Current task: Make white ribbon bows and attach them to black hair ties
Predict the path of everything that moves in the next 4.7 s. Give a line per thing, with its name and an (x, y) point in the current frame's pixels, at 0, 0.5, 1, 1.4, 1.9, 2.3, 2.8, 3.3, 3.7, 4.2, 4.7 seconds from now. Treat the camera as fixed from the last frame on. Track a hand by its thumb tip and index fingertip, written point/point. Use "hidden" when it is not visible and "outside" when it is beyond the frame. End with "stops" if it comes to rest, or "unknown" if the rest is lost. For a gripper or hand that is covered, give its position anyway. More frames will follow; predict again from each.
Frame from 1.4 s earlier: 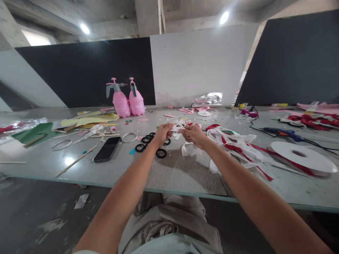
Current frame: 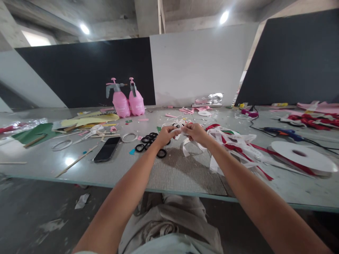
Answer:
white ribbon strip: (181, 133) (183, 133) (184, 138) (184, 140) (185, 139) (185, 129) (182, 131) (182, 134) stops
left hand: (181, 131)/(177, 136) (177, 127)/(177, 125) (180, 130)/(180, 131) (178, 133)/(178, 134) (179, 132)/(178, 132) (171, 121)/(172, 129) (179, 126)/(177, 130) (180, 127)/(178, 131) (181, 130)/(179, 133) stops
right hand: (180, 128)/(184, 134) (181, 127)/(182, 131) (179, 131)/(179, 132) (179, 133)/(178, 134) (181, 132)/(179, 134) (183, 124)/(182, 125) (183, 127)/(182, 123) (182, 128)/(180, 129) (183, 130)/(181, 132) stops

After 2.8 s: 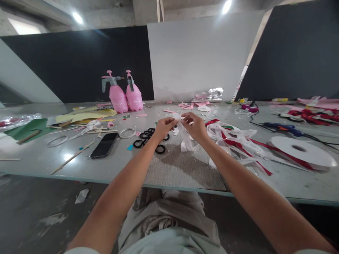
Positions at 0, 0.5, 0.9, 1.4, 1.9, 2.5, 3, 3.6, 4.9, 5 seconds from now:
left hand: (178, 120)/(176, 125) (179, 122)/(177, 126) (180, 125)/(178, 128) (181, 126)/(179, 129) (180, 125)/(178, 129) (177, 121)/(176, 127) (178, 121)/(176, 126) (181, 125)/(177, 129) (166, 113)/(165, 117) (168, 114)/(167, 119)
right hand: (182, 122)/(181, 118) (182, 123)/(179, 124) (182, 126)/(181, 127) (183, 126)/(182, 127) (178, 122)/(182, 127) (178, 122)/(181, 124) (175, 126)/(180, 130) (181, 119)/(183, 126) (174, 130)/(176, 133) (174, 130)/(177, 132)

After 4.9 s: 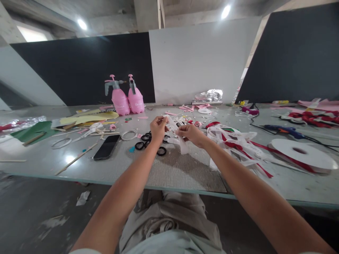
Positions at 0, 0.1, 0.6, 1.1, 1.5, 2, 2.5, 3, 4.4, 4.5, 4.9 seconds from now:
white ribbon strip: (175, 131) (176, 130) (175, 130) (174, 130) (175, 125) (174, 127) (177, 129) (179, 131) (180, 138) (181, 139) (178, 132)
left hand: (167, 117)/(166, 120) (169, 117)/(168, 122) (173, 120)/(171, 127) (171, 119)/(169, 127) (177, 128)/(180, 123) (176, 123)/(174, 127) (174, 120)/(172, 133) (181, 127)/(179, 125) (180, 132)/(181, 132) (180, 132)/(180, 132) (172, 122)/(173, 124)
right hand: (175, 133)/(177, 136) (175, 132)/(178, 135) (176, 131)/(178, 132) (175, 131)/(178, 134) (180, 125)/(181, 131) (177, 125)/(182, 130) (178, 125)/(183, 131) (180, 124)/(181, 130) (184, 133)/(185, 137) (184, 133)/(186, 137) (183, 130)/(186, 134)

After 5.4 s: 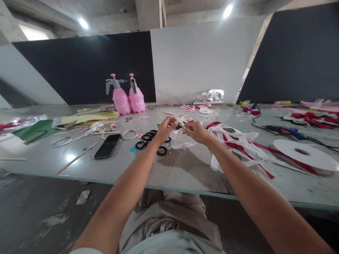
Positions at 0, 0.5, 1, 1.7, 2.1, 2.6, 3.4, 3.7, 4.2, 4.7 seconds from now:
white ribbon strip: (180, 131) (181, 131) (182, 136) stops
left hand: (177, 122)/(177, 125) (181, 127)/(178, 132) (181, 127)/(179, 131) (181, 131)/(182, 132) stops
right hand: (184, 130)/(185, 134) (186, 127)/(184, 127) (183, 128)/(181, 127) (184, 132)/(182, 133) (183, 132)/(182, 132) (183, 131)/(181, 132) (184, 134)/(185, 137) (184, 132)/(183, 134) stops

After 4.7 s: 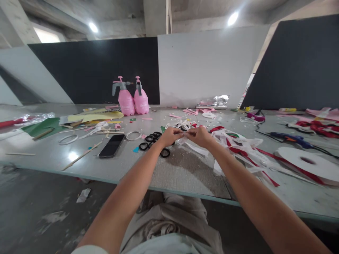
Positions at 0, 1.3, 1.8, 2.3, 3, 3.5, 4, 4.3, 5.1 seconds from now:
white ribbon strip: (186, 140) (182, 135) (182, 136) (182, 140) (183, 139) (185, 132) (185, 132) (184, 133) (189, 135)
left hand: (185, 135)/(186, 136) (184, 130)/(183, 132) (186, 133)/(185, 132) (187, 136)/(183, 136) (188, 135)/(184, 137) (188, 129)/(185, 129) (186, 132)/(185, 127) (186, 133)/(184, 127) (182, 126)/(179, 126)
right hand: (186, 135)/(186, 137) (184, 132)/(185, 134) (185, 132)/(188, 134) (184, 134)/(187, 136) (184, 135)/(188, 136) (186, 130)/(190, 134) (186, 128)/(190, 135) (185, 130)/(188, 136) (189, 124)/(185, 133)

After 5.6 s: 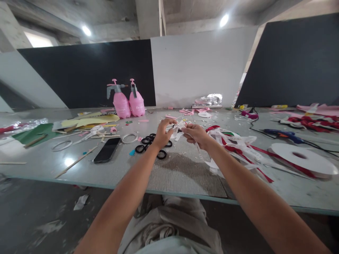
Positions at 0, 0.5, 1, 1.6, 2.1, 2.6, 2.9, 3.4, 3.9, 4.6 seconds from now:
left hand: (174, 129)/(177, 125) (178, 128)/(177, 128) (181, 130)/(180, 127) (179, 129)/(180, 129) (178, 128)/(179, 129) (178, 130)/(180, 130) (177, 132)/(179, 132) (168, 122)/(170, 123) (178, 129)/(178, 130) (176, 132)/(178, 132)

